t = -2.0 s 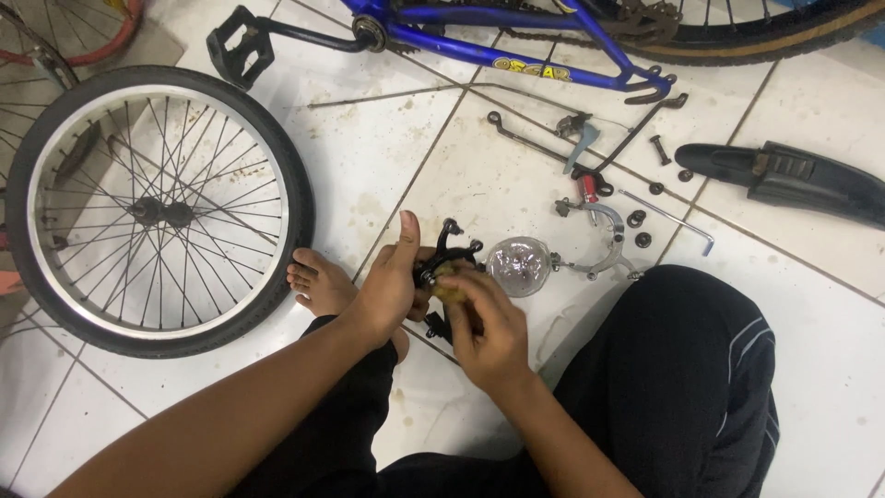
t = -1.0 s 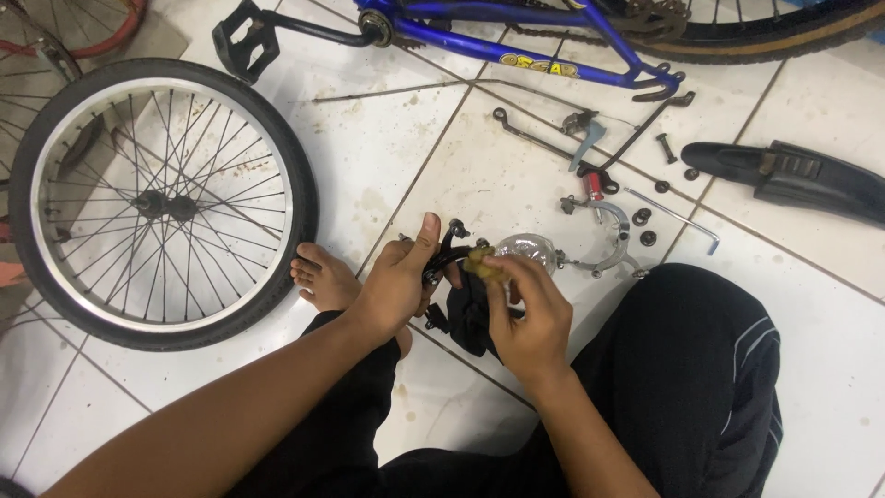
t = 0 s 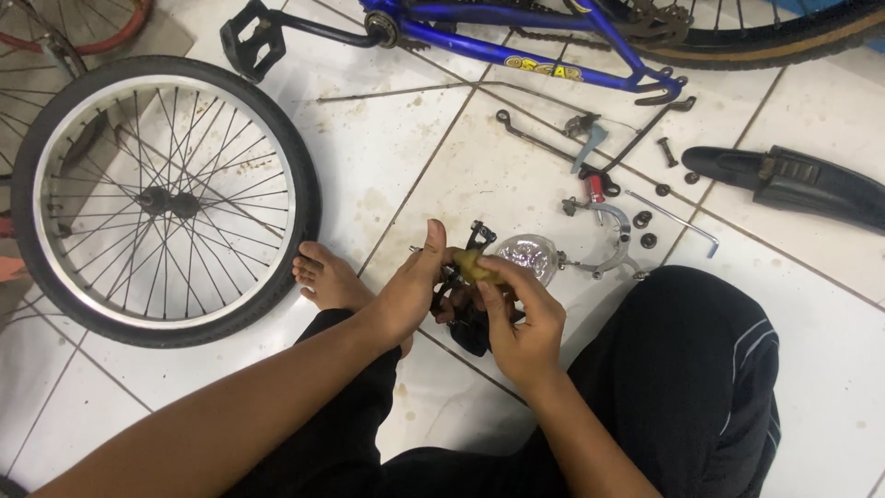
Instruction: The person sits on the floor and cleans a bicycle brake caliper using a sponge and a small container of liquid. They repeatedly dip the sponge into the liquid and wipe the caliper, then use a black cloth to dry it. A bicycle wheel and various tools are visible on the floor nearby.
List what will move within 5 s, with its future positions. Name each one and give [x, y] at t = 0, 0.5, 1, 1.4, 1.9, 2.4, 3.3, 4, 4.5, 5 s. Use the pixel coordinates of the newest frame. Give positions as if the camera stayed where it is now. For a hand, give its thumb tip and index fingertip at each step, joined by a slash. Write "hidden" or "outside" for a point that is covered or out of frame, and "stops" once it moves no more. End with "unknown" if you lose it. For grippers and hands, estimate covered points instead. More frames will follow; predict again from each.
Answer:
black bicycle brake caliper: [454, 273] [467, 258] [458, 254] [451, 248] [455, 247] [437, 231] [432, 231] [440, 253] [437, 246] [449, 254]
small yellow sponge: [472, 266] [451, 280] [440, 299] [446, 290] [440, 305] [473, 272] [503, 264] [477, 271] [510, 261] [484, 262]
left hand: [430, 208]/[484, 273] [432, 211]/[488, 254] [406, 204]/[483, 240] [393, 200]/[484, 237] [400, 200]/[487, 234] [395, 190]/[450, 241] [390, 187]/[436, 240] [413, 199]/[434, 280] [409, 185]/[433, 268] [439, 204]/[441, 275]
right hand: [483, 276]/[480, 261] [460, 293]/[450, 284] [448, 303]/[440, 294] [453, 296]/[444, 292] [450, 307]/[440, 299] [485, 274]/[485, 259] [509, 264]/[514, 259] [488, 261]/[486, 271] [521, 260]/[509, 258] [498, 268]/[493, 264]

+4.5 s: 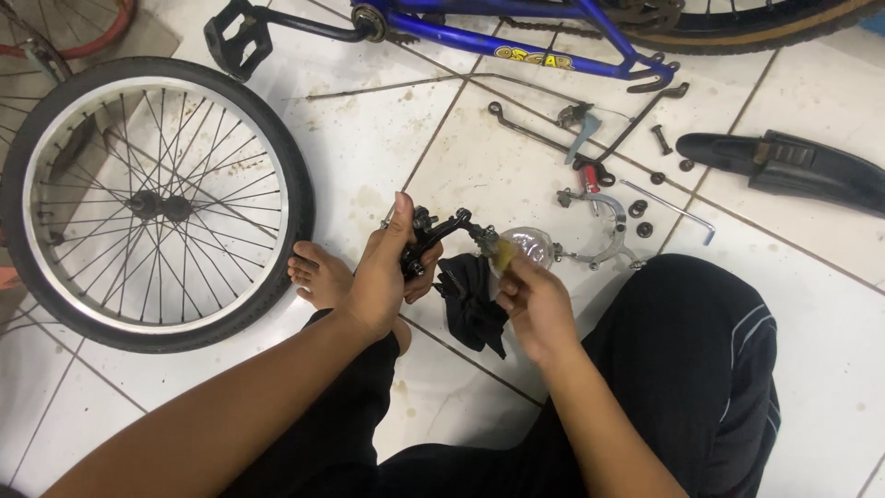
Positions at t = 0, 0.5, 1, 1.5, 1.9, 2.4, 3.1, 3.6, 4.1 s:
black bicycle brake caliper: [426, 243] [439, 251] [415, 233] [438, 251] [438, 251] [434, 253] [461, 260] [432, 235] [442, 245]
small yellow sponge: [503, 255] [477, 257] [505, 255] [483, 264] [487, 266] [479, 266] [485, 270] [490, 250] [451, 255]
left hand: [394, 182]/[423, 266] [427, 200]/[432, 273] [394, 185]/[413, 254] [436, 208]/[430, 274] [430, 205]/[430, 274] [423, 209]/[425, 279] [456, 225]/[435, 288] [426, 197]/[421, 266] [441, 199]/[431, 276]
right hand: [514, 253]/[503, 252] [491, 263]/[486, 259] [512, 260]/[504, 253] [527, 237]/[475, 250] [526, 239]/[476, 244] [510, 232]/[472, 252] [506, 250]/[494, 262] [492, 261]/[496, 234] [466, 268]/[448, 262]

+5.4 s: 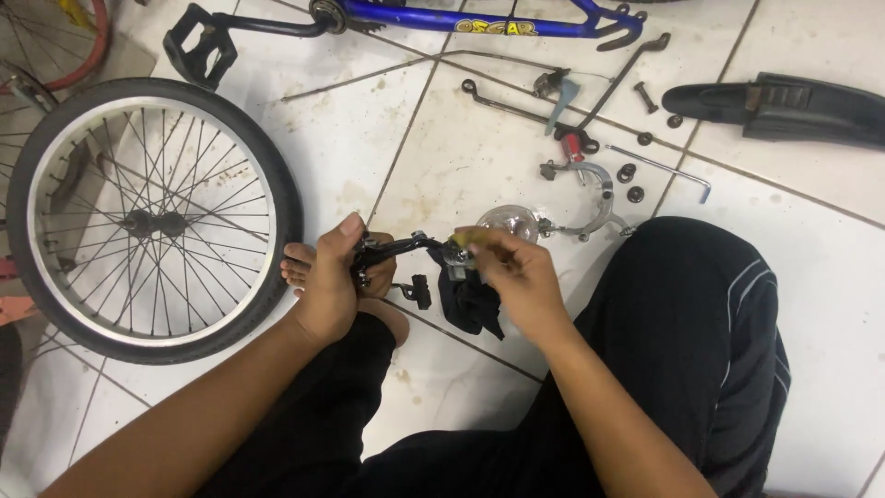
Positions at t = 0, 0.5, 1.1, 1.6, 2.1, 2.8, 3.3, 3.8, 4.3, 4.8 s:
black bicycle brake caliper: [384, 253] [385, 246] [368, 244] [392, 258] [383, 256] [416, 263] [428, 256] [427, 257] [429, 256] [417, 252]
small yellow sponge: [469, 241] [475, 237] [461, 253] [487, 239] [469, 238] [431, 249] [419, 276] [415, 284] [410, 286] [406, 278]
left hand: [351, 211]/[364, 273] [352, 205]/[370, 272] [334, 195]/[360, 268] [373, 234]/[361, 293] [367, 215]/[373, 284] [365, 202]/[449, 243] [369, 207]/[444, 237] [360, 209]/[440, 239] [353, 213]/[427, 239] [336, 202]/[441, 224]
right hand: [465, 248]/[459, 239] [473, 238]/[482, 233] [480, 251]/[467, 244] [505, 241]/[496, 235] [483, 244]/[478, 230] [436, 260]/[430, 241] [434, 275]/[423, 265] [433, 279]/[422, 274] [431, 281]/[415, 275] [433, 282]/[409, 278]

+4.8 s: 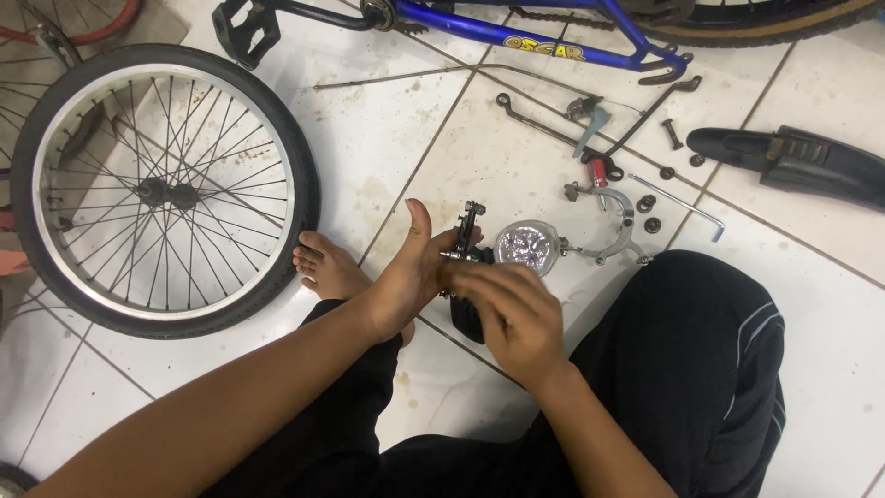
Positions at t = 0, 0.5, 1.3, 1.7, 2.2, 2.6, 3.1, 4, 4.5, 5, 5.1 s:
black bicycle brake caliper: [460, 253] [453, 242] [434, 218] [436, 219] [435, 226] [429, 236] [424, 235] [413, 210] [415, 206] [399, 204] [395, 202]
small yellow sponge: [451, 277] [462, 268] [450, 269] [448, 263] [449, 275] [470, 275] [469, 285] [465, 254] [469, 256] [454, 266] [458, 263]
left hand: [398, 193]/[480, 229] [385, 187]/[468, 213] [357, 178]/[454, 190] [377, 179]/[449, 205] [403, 185]/[447, 224] [413, 185]/[432, 248] [409, 182]/[429, 247] [362, 169]/[414, 200] [361, 167]/[417, 197] [346, 163]/[400, 195] [338, 162]/[397, 194]
right hand: [476, 283]/[456, 277] [482, 276]/[467, 266] [462, 282]/[447, 273] [462, 275]/[448, 266] [457, 284]/[440, 275] [473, 270]/[467, 258] [466, 274]/[460, 266] [464, 272]/[457, 260] [469, 272]/[462, 266] [469, 274]/[454, 273] [482, 270]/[465, 272]

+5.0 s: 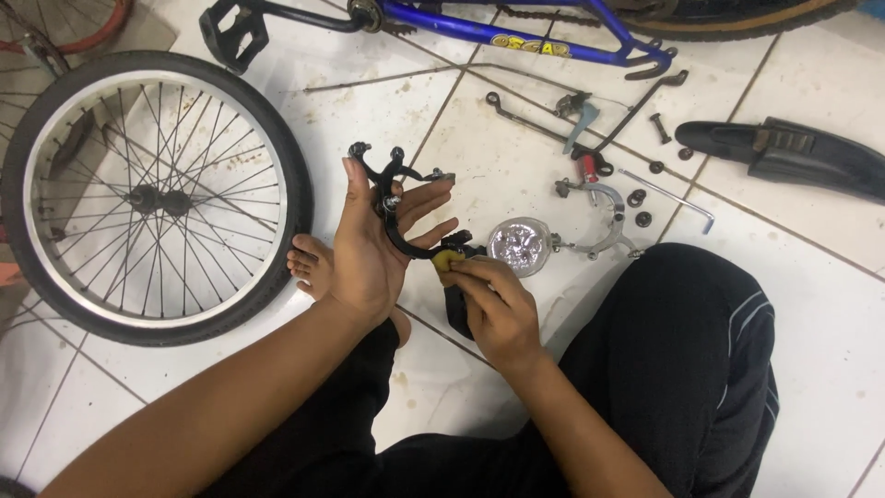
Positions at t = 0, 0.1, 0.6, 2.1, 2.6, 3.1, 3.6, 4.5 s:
black bicycle brake caliper: [389, 202] [385, 200] [389, 206] [484, 250] [452, 249] [434, 269] [433, 265] [432, 256]
small yellow sponge: [447, 263] [450, 260] [456, 258] hidden [522, 269] [518, 252] [504, 245] [509, 243]
left hand: [334, 163]/[390, 194] [326, 162]/[387, 193] [333, 163]/[389, 198] [428, 180]/[475, 204] [449, 211]/[450, 222] [434, 230]/[450, 250] [433, 228]/[449, 251] [428, 218]/[439, 242]
right hand: [461, 271]/[446, 270] [474, 267]/[457, 269] [462, 268]/[455, 260] [493, 262]/[484, 236] [530, 254]/[520, 238] [517, 249]/[509, 222] [507, 244]/[500, 231] [523, 249]/[507, 233]

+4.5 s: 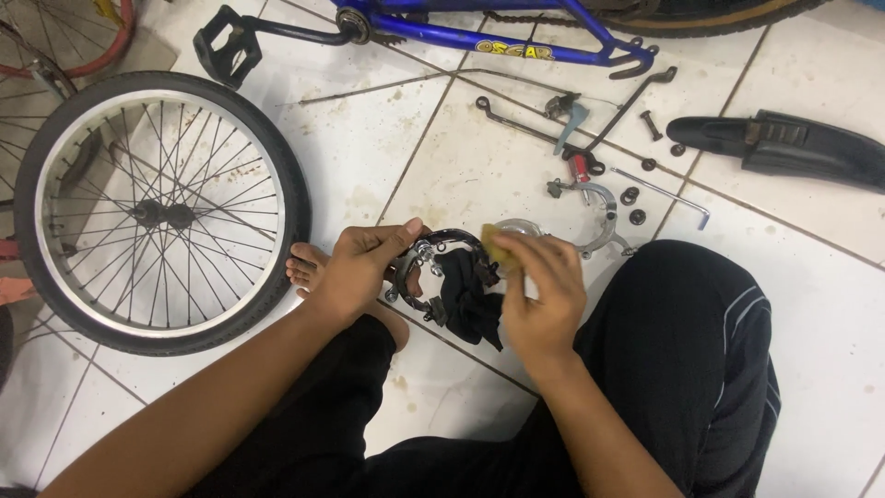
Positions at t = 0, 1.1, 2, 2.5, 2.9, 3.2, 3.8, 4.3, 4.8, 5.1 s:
black bicycle brake caliper: [425, 260] [431, 265] [432, 253] [441, 255] [435, 245] [444, 237] [446, 241] [425, 229] stops
small yellow sponge: [498, 245] [471, 260] [461, 271] [411, 300] [412, 275] [426, 258] [417, 271] [434, 269] [446, 268] [417, 287]
left hand: [418, 223]/[431, 246] [422, 229]/[440, 249] [408, 215]/[432, 233] [419, 219]/[434, 240] [406, 208]/[430, 229] [400, 197]/[439, 227] [403, 205]/[441, 231] [395, 192]/[425, 219] [396, 200]/[423, 225] [392, 204]/[422, 227]
right hand: [513, 251]/[494, 236] [481, 262]/[471, 252] [468, 281]/[472, 268] [421, 298]/[405, 294] [427, 283]/[409, 279] [437, 267]/[423, 261] [424, 283]/[413, 281] [450, 272]/[436, 271] [460, 271]/[446, 267] [431, 292]/[414, 290]

